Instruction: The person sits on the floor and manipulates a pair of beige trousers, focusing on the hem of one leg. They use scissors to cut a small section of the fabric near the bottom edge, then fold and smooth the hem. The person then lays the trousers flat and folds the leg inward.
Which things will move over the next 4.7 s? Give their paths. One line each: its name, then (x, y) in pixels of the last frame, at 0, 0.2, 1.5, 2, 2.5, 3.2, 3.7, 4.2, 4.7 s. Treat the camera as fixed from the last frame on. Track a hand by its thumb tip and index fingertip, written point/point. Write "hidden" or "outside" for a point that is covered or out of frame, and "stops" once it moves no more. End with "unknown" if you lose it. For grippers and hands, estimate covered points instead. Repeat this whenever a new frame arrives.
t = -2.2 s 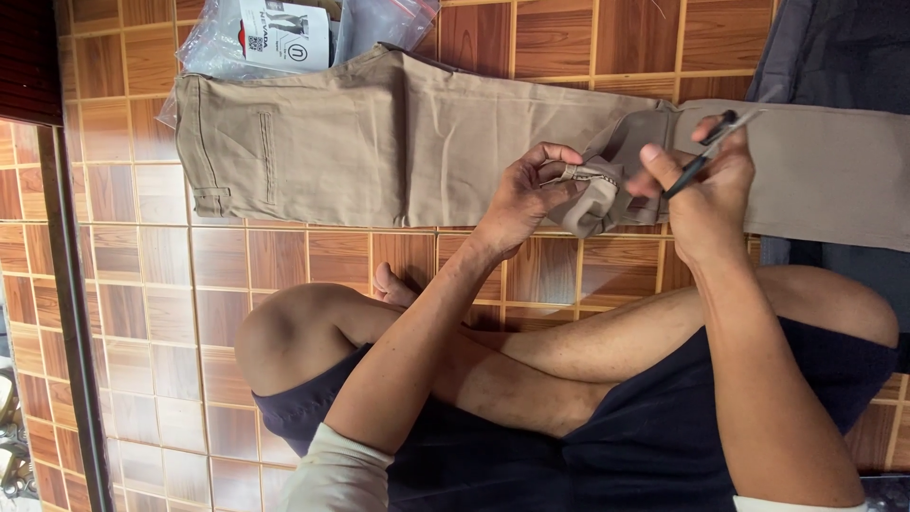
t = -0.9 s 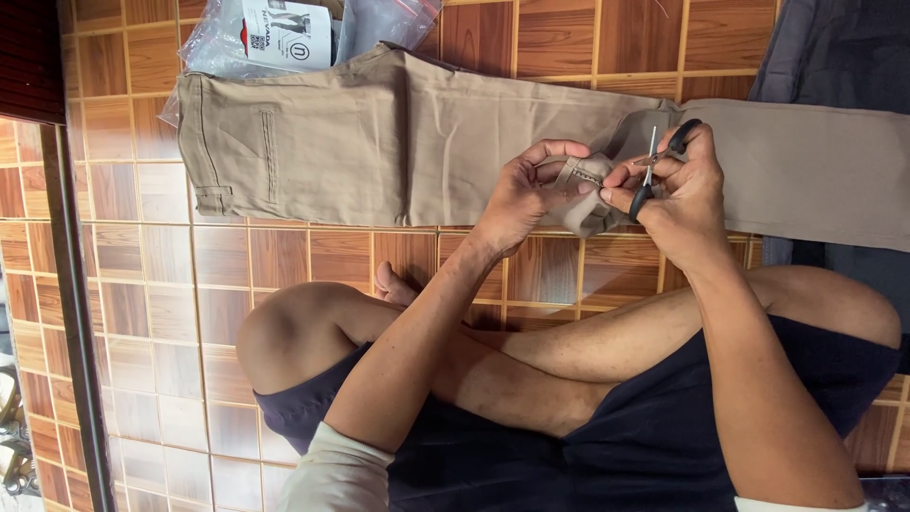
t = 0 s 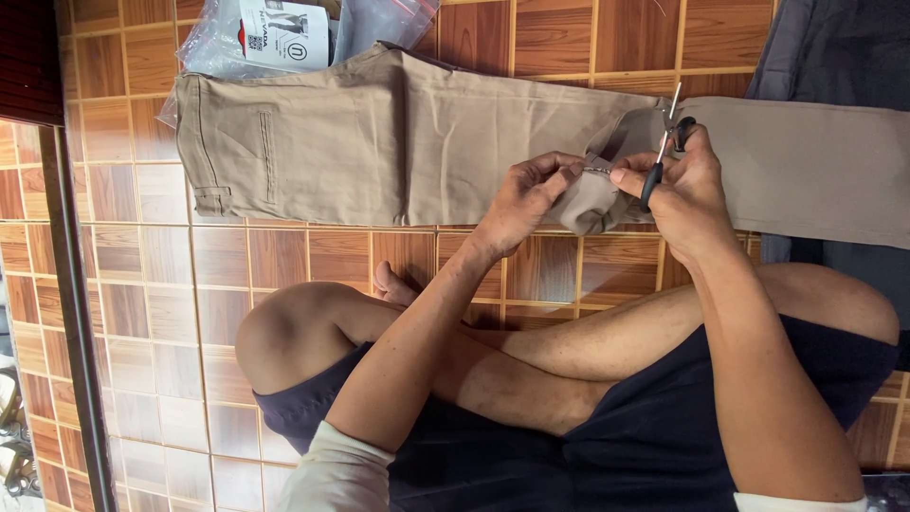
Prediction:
beige trousers: (491, 149) (490, 149) (488, 148) (483, 149) (469, 137) (484, 147) stops
black-handled scissors: (667, 142) (666, 144) (657, 150) (746, 138) (724, 171) (734, 171) stops
left hand: (588, 170)/(595, 169) (594, 179)/(597, 163) (558, 183)/(568, 118) (566, 168)/(557, 155) (531, 156)/(530, 128) (564, 217)/(558, 186) (592, 238)/(556, 213) (600, 240)/(596, 232) (611, 252)/(589, 252)
right hand: (610, 173)/(662, 142) (607, 174)/(657, 144) (600, 190)/(639, 152) (694, 178)/(778, 138) (749, 160)/(778, 166) (634, 236)/(625, 187) (623, 227)/(620, 192) (609, 218)/(604, 199) (608, 187)/(604, 189)

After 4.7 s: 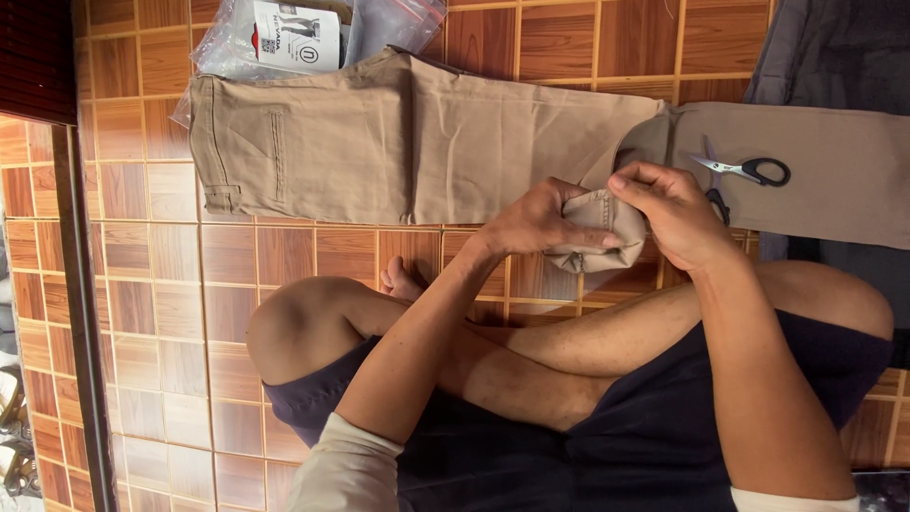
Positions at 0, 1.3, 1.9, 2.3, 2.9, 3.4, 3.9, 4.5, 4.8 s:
beige trousers: (496, 151) (500, 170) (510, 168) (510, 160) (506, 156) (502, 152) (508, 151) stops
left hand: (616, 244)/(596, 245) (602, 236)/(603, 235) (603, 217)/(594, 223) (606, 224)/(581, 232) (607, 248)/(610, 226) (609, 221)/(602, 198) (608, 213)/(613, 210) (619, 171)/(622, 190) (614, 235)/(625, 223)
right hand: (613, 184)/(609, 186) outside (595, 225)/(599, 220) (586, 200)/(589, 202) (639, 203)/(641, 206) (633, 199)/(625, 200) (639, 183)/(642, 187) (652, 188)/(652, 196) (659, 163)/(649, 170)

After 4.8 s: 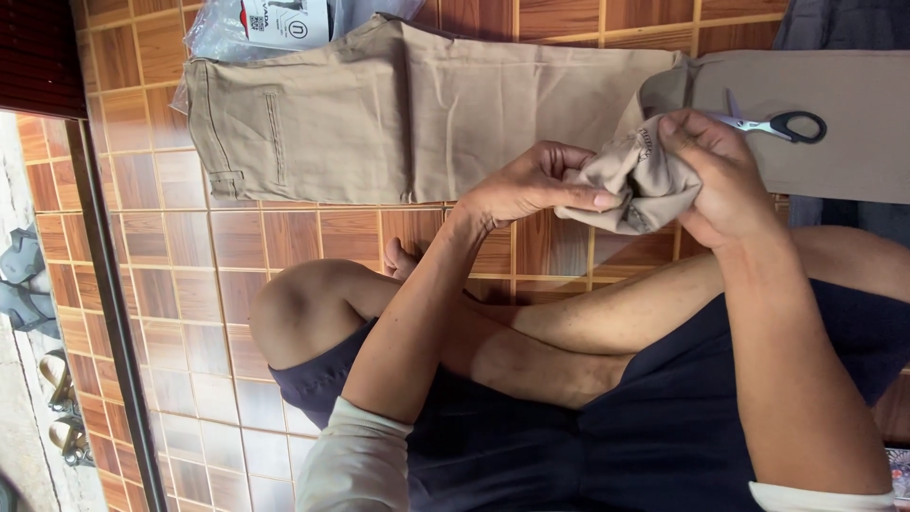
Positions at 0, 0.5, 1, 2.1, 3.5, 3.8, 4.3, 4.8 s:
left hand: (608, 207)/(622, 194) (583, 136)/(597, 151) (550, 106)/(584, 109) (583, 145)/(604, 116) (595, 160)/(600, 139) (583, 137)/(590, 120) (582, 154)/(577, 141) (583, 139)/(567, 136)
right hand: (662, 124)/(651, 133) (671, 110)/(643, 101) (665, 123)/(648, 116) (634, 137)/(636, 139) (661, 129)/(686, 102) (633, 134)/(672, 107) (617, 149)/(653, 105) (615, 151)/(650, 100)

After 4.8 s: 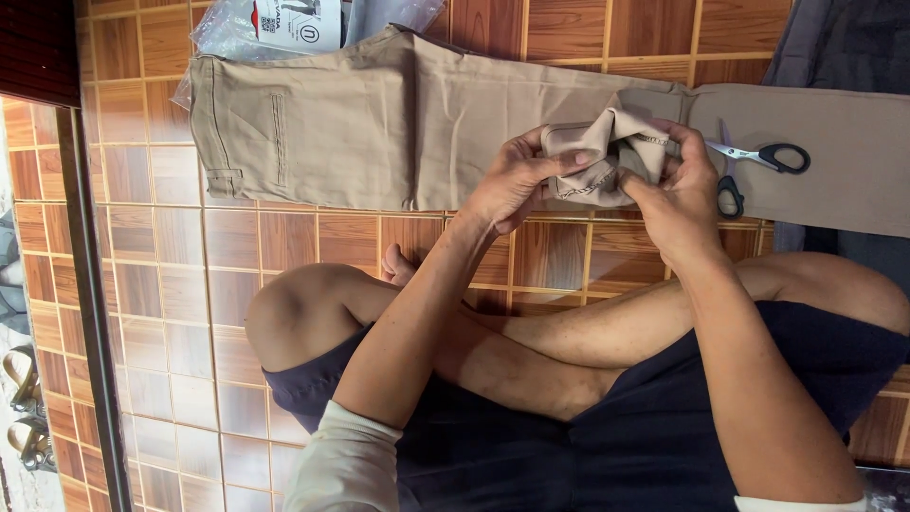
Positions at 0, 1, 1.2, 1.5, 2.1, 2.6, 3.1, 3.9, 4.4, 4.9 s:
left hand: (594, 156)/(576, 153) (562, 150)/(581, 123) (593, 166)/(602, 121) (576, 161)/(582, 148) (579, 175)/(596, 154) (576, 211)/(582, 168) (602, 227)/(602, 205) (604, 193)/(596, 191) (607, 205)/(610, 177) (602, 192)/(601, 176)
right hand: (618, 170)/(653, 125) (652, 175)/(670, 118) (623, 169)/(650, 143) (649, 161)/(659, 149) (596, 199)/(599, 175) (607, 191)/(602, 181) (606, 174)/(606, 177) (613, 171)/(613, 164) (604, 185)/(610, 174) (618, 181)/(617, 171)

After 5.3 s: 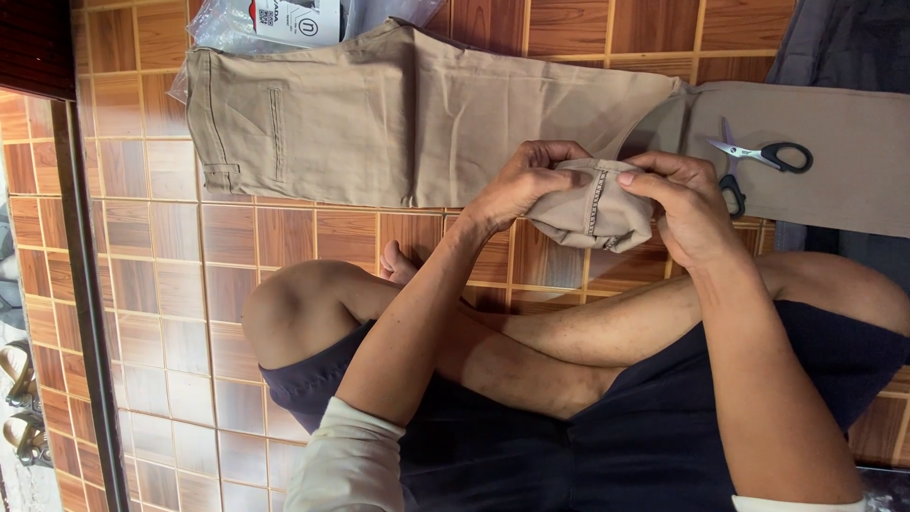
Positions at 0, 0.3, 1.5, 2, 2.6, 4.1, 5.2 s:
left hand: (593, 186)/(598, 174) (590, 186)/(600, 171) (578, 186)/(594, 179) (594, 188)/(603, 173) (614, 194)/(609, 183) (593, 142)/(576, 126) (609, 181)/(589, 87)
right hand: (621, 180)/(621, 170) (628, 165)/(633, 137) (633, 184)/(660, 129) (620, 178)/(627, 165) (630, 168)/(628, 161) (695, 148)/(733, 104) (609, 187)/(605, 164)

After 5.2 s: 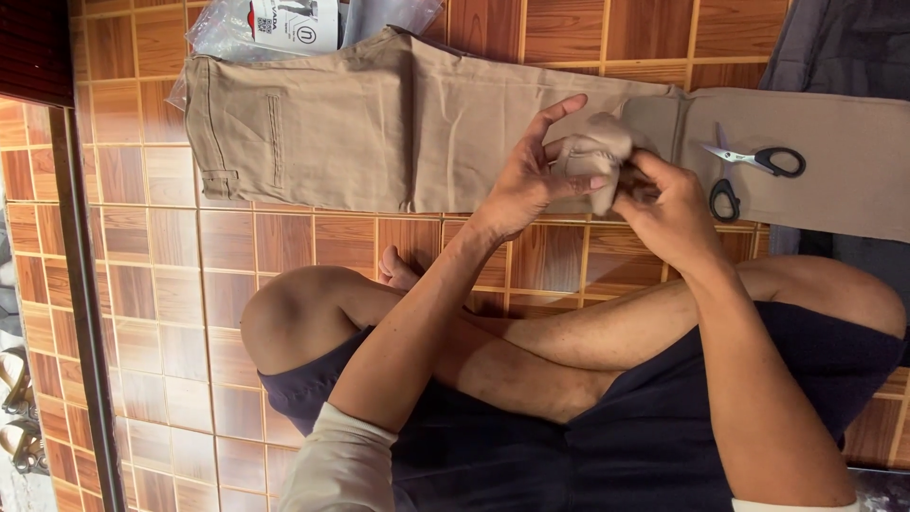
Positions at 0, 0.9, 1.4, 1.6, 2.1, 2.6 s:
left hand: (604, 187)/(584, 95) (589, 180)/(573, 131) (595, 181)/(595, 156) (592, 180)/(593, 157) (594, 186)/(595, 155) (569, 169)/(586, 140)
right hand: (604, 192)/(600, 170) (654, 163)/(649, 158) (630, 164)/(633, 162) (627, 170)/(638, 142) (623, 179)/(640, 146) (590, 199)/(582, 158)

